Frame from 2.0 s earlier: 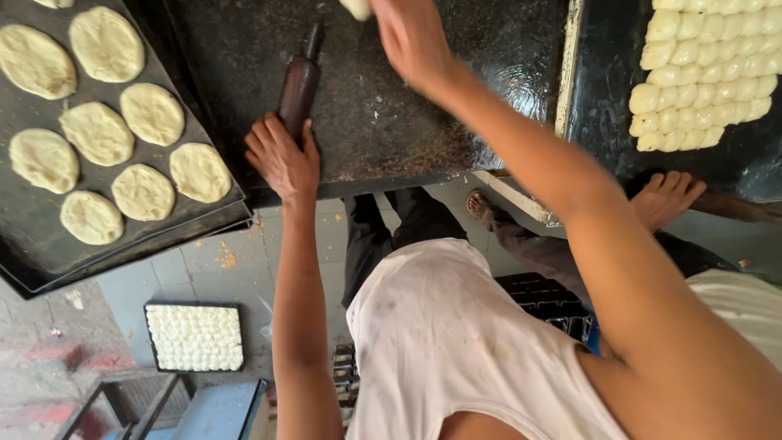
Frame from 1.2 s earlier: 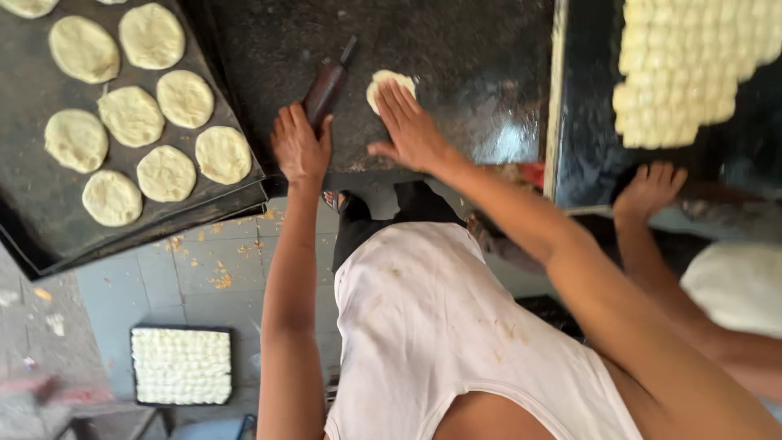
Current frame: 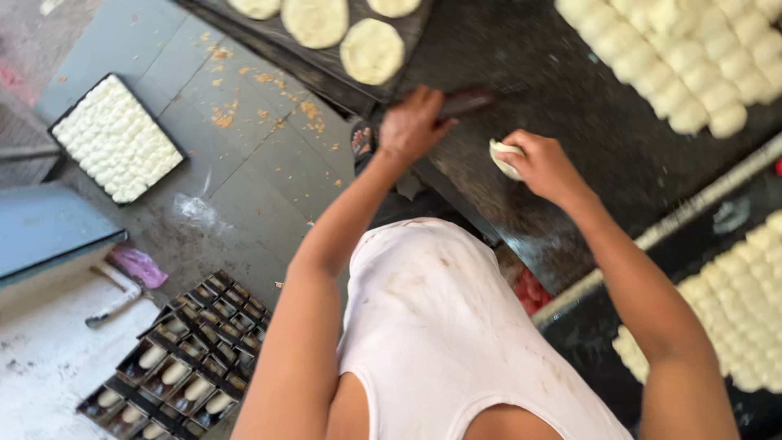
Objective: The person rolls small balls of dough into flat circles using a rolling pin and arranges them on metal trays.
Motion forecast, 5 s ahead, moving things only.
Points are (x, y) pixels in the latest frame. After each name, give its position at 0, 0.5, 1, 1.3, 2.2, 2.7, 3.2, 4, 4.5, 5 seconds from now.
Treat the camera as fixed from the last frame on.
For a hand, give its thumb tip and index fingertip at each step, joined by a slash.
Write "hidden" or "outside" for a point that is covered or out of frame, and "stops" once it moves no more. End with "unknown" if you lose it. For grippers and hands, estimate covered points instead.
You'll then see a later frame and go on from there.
dark wooden rolling pin: (462, 103) (445, 135) (455, 131) (459, 129) (476, 126) (488, 119) (522, 133) (472, 110) (483, 124) (494, 137)
pale dough piece: (506, 159) outside outside stops
pale dough piece: hidden hidden hidden hidden (541, 142) (518, 170) (510, 159) (423, 35) outside outside
left hand: (454, 122)/(436, 102) (432, 150)/(433, 125) (449, 155)/(459, 123) (439, 145)/(443, 122) (468, 144)/(452, 120) (472, 136)/(471, 110) (524, 136)/(516, 93) (454, 128)/(459, 93) (462, 148)/(466, 132) (476, 145)/(480, 115)
right hand: (499, 152)/(503, 143) outside outside (566, 101)/(579, 93) (544, 158)/(556, 138) (481, 181)/(519, 155) (569, 121)/(572, 114) outside/(429, 15) outside (624, 110)/(634, 85)

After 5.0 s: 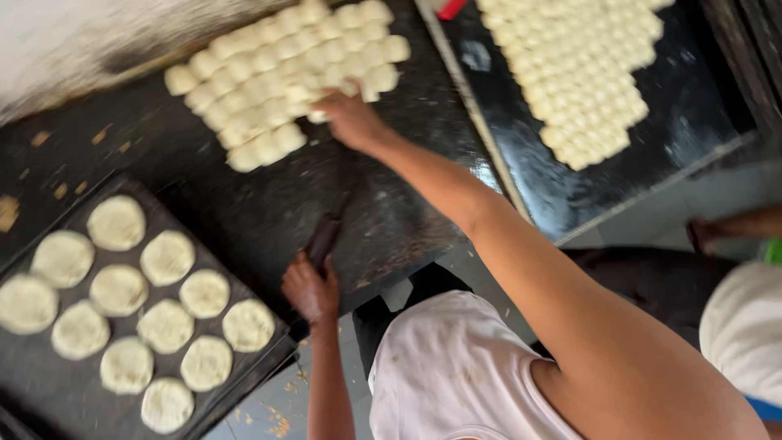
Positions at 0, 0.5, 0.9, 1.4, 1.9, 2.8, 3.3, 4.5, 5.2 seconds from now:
dark wooden rolling pin: (324, 238) (298, 228) (305, 233) (320, 230) (290, 214) (314, 266) (246, 304) (268, 279) (277, 282)
pale dough piece: (319, 112) (373, 204) (388, 256) (395, 250) (369, 227) (312, 258) (312, 280) outside outside
left hand: (326, 256)/(299, 249) (312, 243)/(281, 246) (329, 236)/(300, 232) (327, 244)/(297, 236) (299, 235)/(270, 222) (315, 278)/(281, 267) (262, 318)/(233, 324) (279, 291)/(249, 301) (290, 293)/(261, 301)
right hand: (337, 118)/(315, 110) (370, 216)/(364, 199) (387, 273)/(372, 256) (392, 264)/(382, 242) (356, 256)/(342, 226) (309, 228)/(302, 221) (274, 313)/(275, 307) unknown

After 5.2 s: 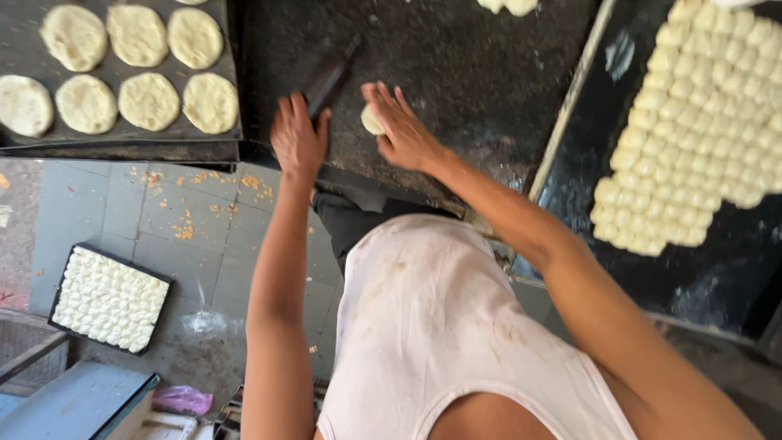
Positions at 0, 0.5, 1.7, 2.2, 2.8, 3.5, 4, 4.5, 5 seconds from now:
dark wooden rolling pin: (324, 88) (359, 108) hidden (332, 110) (358, 96) (359, 103) (394, 111) (359, 126) (349, 106)
pale dough piece: (375, 119) (369, 105) outside (40, 63) stops
pale dough piece: hidden hidden hidden hidden (494, 29) (415, 103) (401, 113) (401, 113) (186, 80)
left hand: (326, 107)/(297, 91) (356, 119)/(322, 96) (326, 142)/(328, 137) (331, 134)/(313, 122) (361, 116)/(325, 110) (360, 128)/(331, 113) (389, 119)/(361, 93) (362, 144)/(337, 127) (353, 132)/(329, 111)
right hand: (376, 136)/(362, 103) (386, 60)/(384, 56) outside (340, 52)/(331, 45) (503, 45)/(505, 18) (403, 148)/(419, 90) (424, 63)/(422, 59) (424, 99)/(437, 77) (171, 75)/(177, 74)

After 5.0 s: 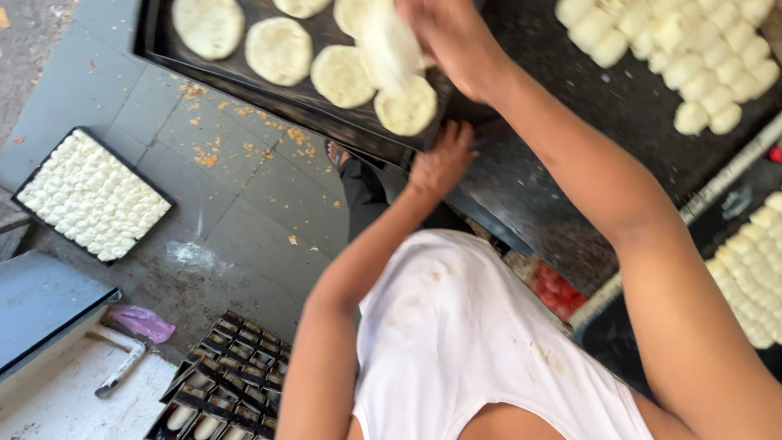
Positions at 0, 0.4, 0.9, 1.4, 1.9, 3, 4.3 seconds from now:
dark wooden rolling pin: (484, 132) (488, 138) (493, 146) (497, 145) (497, 148) (520, 171) (492, 119)
pale dough piece: (389, 46) outside outside stops
pale dough piece: hidden hidden hidden hidden (562, 139) (512, 183) (512, 183)
left hand: (473, 156)/(464, 127) (461, 170)/(476, 142) (462, 163)/(469, 132) (485, 163)/(478, 132) (485, 168)/(477, 140) (527, 173)/(515, 131) (479, 137)/(474, 107)

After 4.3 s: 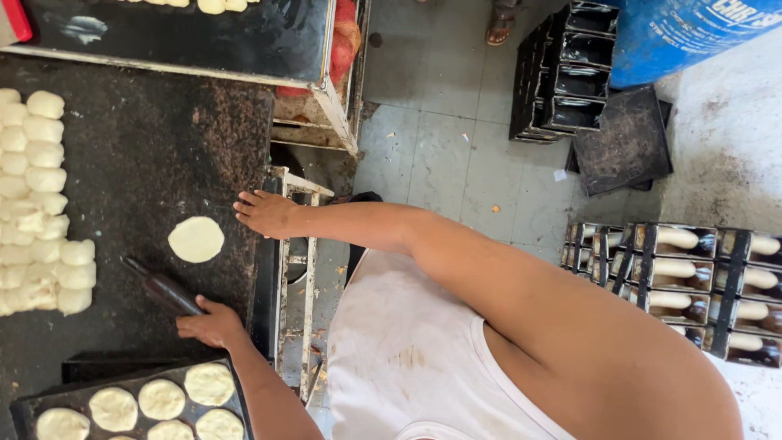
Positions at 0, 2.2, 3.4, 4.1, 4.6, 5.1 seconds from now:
dark wooden rolling pin: (174, 296) hidden (228, 338) (191, 340) (186, 330) (206, 303)
metal tray of dough rounds: (132, 409) (132, 409) outside outside outside outside
pale dough piece: (195, 240) hidden outside hidden hidden hidden
left hand: (197, 296)/(177, 318) (250, 329)/(210, 342) outside outside outside outside

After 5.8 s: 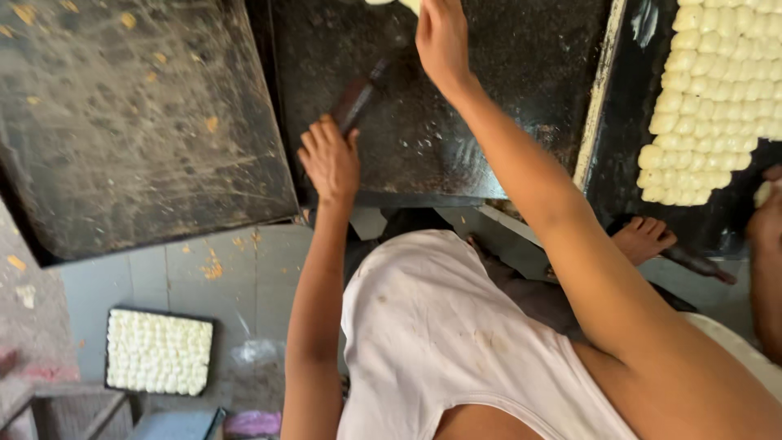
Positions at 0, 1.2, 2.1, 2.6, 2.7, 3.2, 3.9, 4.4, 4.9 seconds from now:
dark wooden rolling pin: (351, 106) (397, 127) (363, 129) (345, 130) (343, 130) (355, 102) (359, 107) (397, 95) (341, 111)
pale dough piece: (412, 5) (401, 121) (349, 169) (252, 193) (258, 178) stops
pale dough piece: hidden hidden hidden hidden hidden (427, 53) (421, 115) (408, 117) (396, 110)
left hand: (357, 132)/(326, 116) (391, 139)/(361, 117) (341, 159)/(317, 143) (336, 152)/(317, 144) (341, 158)/(319, 145) (359, 132)/(330, 115) (365, 137)/(337, 121) (397, 102)/(361, 83) (351, 133)/(325, 128)
right hand: (430, 20)/outside (416, 86)/(412, 74) (327, 161)/(328, 163) (251, 203)/(248, 197) (266, 182)/(261, 170) (440, 72)/(436, 45) (405, 168)/(410, 118) (428, 51)/(427, 46) (390, 100)/(394, 89)

